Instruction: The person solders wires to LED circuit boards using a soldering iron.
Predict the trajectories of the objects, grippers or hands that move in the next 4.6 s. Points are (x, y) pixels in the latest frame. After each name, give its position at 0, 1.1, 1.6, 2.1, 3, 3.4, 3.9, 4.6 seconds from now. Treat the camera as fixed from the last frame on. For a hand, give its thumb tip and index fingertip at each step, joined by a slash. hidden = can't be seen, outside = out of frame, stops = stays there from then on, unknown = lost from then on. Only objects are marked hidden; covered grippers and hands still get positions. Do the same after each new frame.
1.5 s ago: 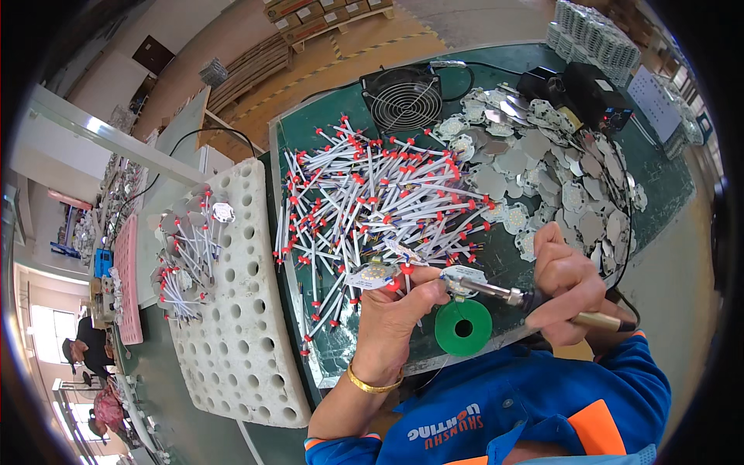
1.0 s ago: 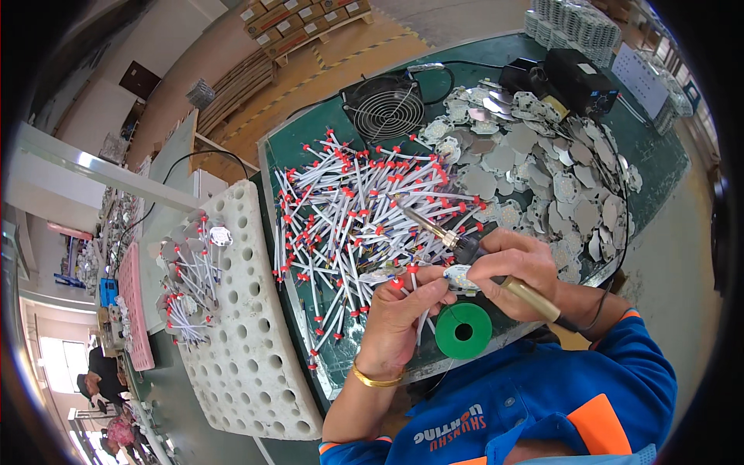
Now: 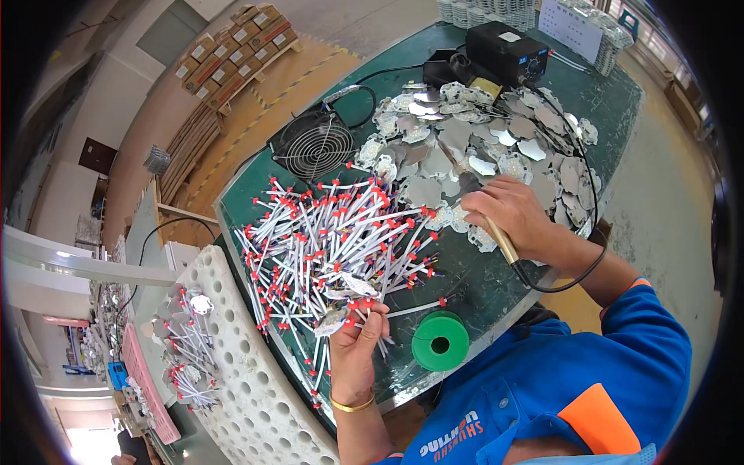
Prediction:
soldering iron with gold handle: (473, 188) (460, 198) (468, 190) (473, 181) (402, 213) (406, 220) (403, 265) (385, 243)
bunch of wired LED boards: (349, 305) (341, 332) (355, 260) (349, 236) (349, 277) (353, 275) (351, 274) (344, 282)
white LED circuit board: (356, 285) (343, 320) (367, 253) (360, 225) (348, 269) (352, 268) (349, 269) (340, 276)
white LED circuit board: (451, 217) (451, 217) (451, 217) (451, 211) (387, 254) (390, 259) (394, 283) (390, 274)
white wire with red grommet: hidden hidden hidden (381, 293) (393, 319) (395, 319) (393, 323) (392, 336)
left hand: (368, 313)/(382, 310) (346, 339)/(331, 346) (382, 283)/(382, 281) (363, 258)/(368, 248) (386, 286)/(395, 275) (388, 288)/(397, 275) (384, 286)/(394, 276) (393, 290)/(385, 277)
right hand: (470, 228)/(468, 206) (466, 225)/(459, 217) (468, 217)/(469, 210) (469, 215)/(478, 205) (409, 250)/(414, 234) (410, 255)/(416, 245) (419, 292)/(408, 291) (405, 273)/(399, 265)

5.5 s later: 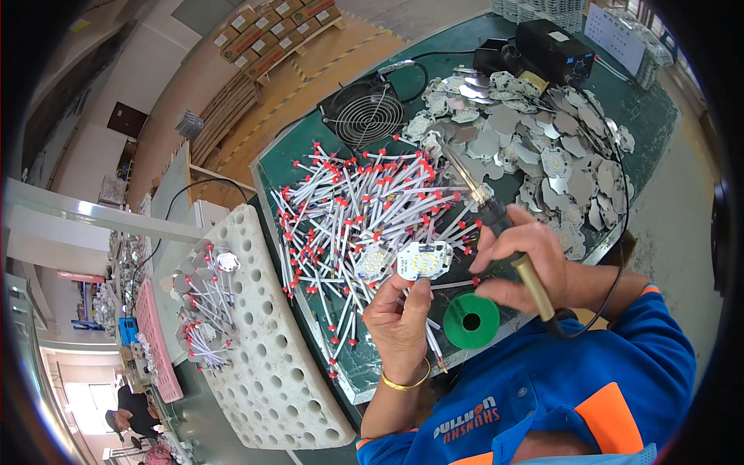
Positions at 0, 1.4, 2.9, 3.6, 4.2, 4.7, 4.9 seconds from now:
soldering iron with gold handle: (496, 219) (514, 305) (518, 295) (443, 228) (459, 233) (468, 238) (467, 241)
bunch of wired LED boards: (377, 266) (385, 270) (392, 266) (380, 256) (392, 262) (393, 267) (389, 270)
white LED circuit board: (373, 262) (381, 266) hidden (376, 251) (389, 258) (391, 263) (387, 266)
white LED circuit board: (424, 259) (424, 255) (428, 250) (440, 256) (449, 263) (453, 266) (450, 271)
left hand: (422, 280)/(421, 273) (426, 278)/(428, 276) (424, 273)/(431, 284) (432, 270)/(430, 258) (424, 277)/(430, 260) stops
right hand: (476, 289)/(492, 256) (527, 320)/(516, 324) (533, 302)/(522, 314) (457, 253)/(452, 246) (458, 261)/(469, 257) (459, 266)/(472, 263) (462, 274)/(472, 263)

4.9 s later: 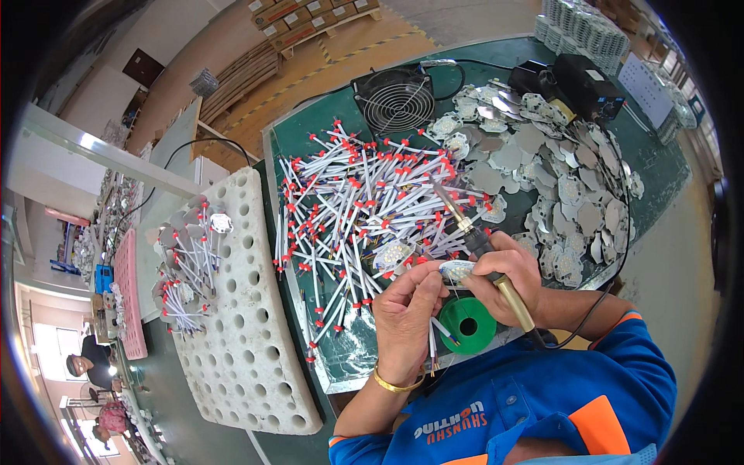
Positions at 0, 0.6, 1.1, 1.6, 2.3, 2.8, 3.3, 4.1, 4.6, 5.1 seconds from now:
soldering iron with gold handle: (480, 244) (529, 307) (524, 306) (534, 309) (475, 234) (516, 293) (512, 290) (491, 226) (476, 233) (482, 201)
bunch of wired LED boards: (394, 259) (394, 260) (396, 260) (399, 259) (406, 252) (397, 249) (396, 249) (408, 250) (409, 245) (416, 228)
white LED circuit board: (457, 271) (464, 274) (465, 276) (466, 277) (463, 262) (463, 260) (462, 259) (468, 251) (459, 271) (460, 243)
white wire with red grommet: (434, 320) (431, 328) (432, 328) (433, 328) (431, 313) (431, 315) (431, 315) (435, 306) (431, 308) (442, 292)
right hand: (467, 276)/(483, 266) (540, 318)/(532, 323) (535, 317)/(525, 325) (540, 317)/(533, 324) (473, 262)/(479, 251) (527, 305)/(515, 307) (528, 302)/(514, 307) (483, 255)/(494, 250) (473, 266)/(488, 255) (473, 237)/(484, 217)

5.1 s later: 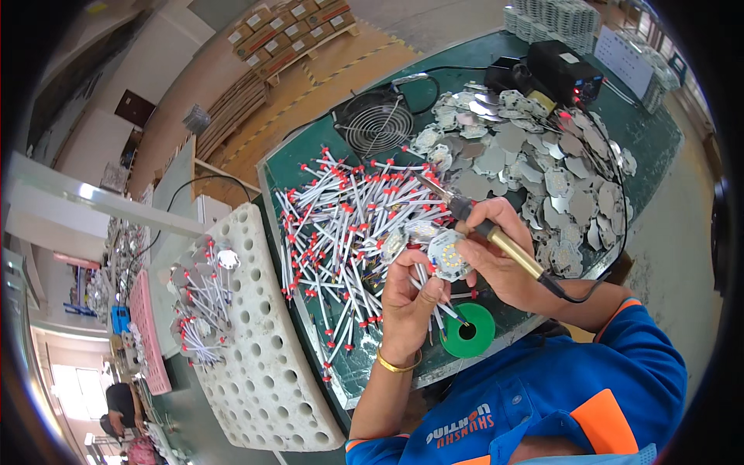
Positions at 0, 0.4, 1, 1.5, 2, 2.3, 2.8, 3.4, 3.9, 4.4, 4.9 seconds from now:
soldering iron with gold handle: (465, 212) (457, 216) (518, 233) (514, 233) (526, 216) (501, 210) (467, 206) (447, 226) (461, 192) (454, 198) (450, 201)
bunch of wired LED boards: (407, 246) (404, 253) (362, 250) (439, 235) (413, 233) (362, 247) (365, 252) (387, 260) (367, 260) (376, 259) (382, 258)
white LED circuit board: (450, 255) (438, 261) (342, 250) (455, 240) (417, 228) (358, 238) (368, 244) hidden hidden hidden hidden
white LED circuit board: (518, 248) (518, 248) (512, 248) (511, 250) (512, 241) (491, 247) (463, 247) (444, 261) (453, 236) (435, 248) (430, 242)
white wire with red grommet: hidden hidden hidden hidden (445, 254) (410, 268) (405, 275) (416, 309) (412, 305) (419, 309) (424, 313)
left hand: (438, 276)/(425, 261) (431, 293)/(432, 306) (390, 268)/(406, 262) (459, 267)/(452, 258) (442, 263)/(434, 255) (383, 272)/(375, 263) (376, 292)/(368, 281) (429, 285)/(434, 267) (417, 268)/(417, 265) (428, 275)/(427, 270) (431, 280)/(433, 264)
right hand: (461, 247)/(470, 226) (449, 260)/(461, 233) (521, 265)/(520, 249) (518, 264)/(512, 255) (516, 249)/(525, 241) (496, 252)/(507, 242) (466, 249)/(476, 230) (459, 269)/(454, 258) (456, 247)/(466, 227) (452, 241)/(461, 216) (444, 250)/(458, 219)

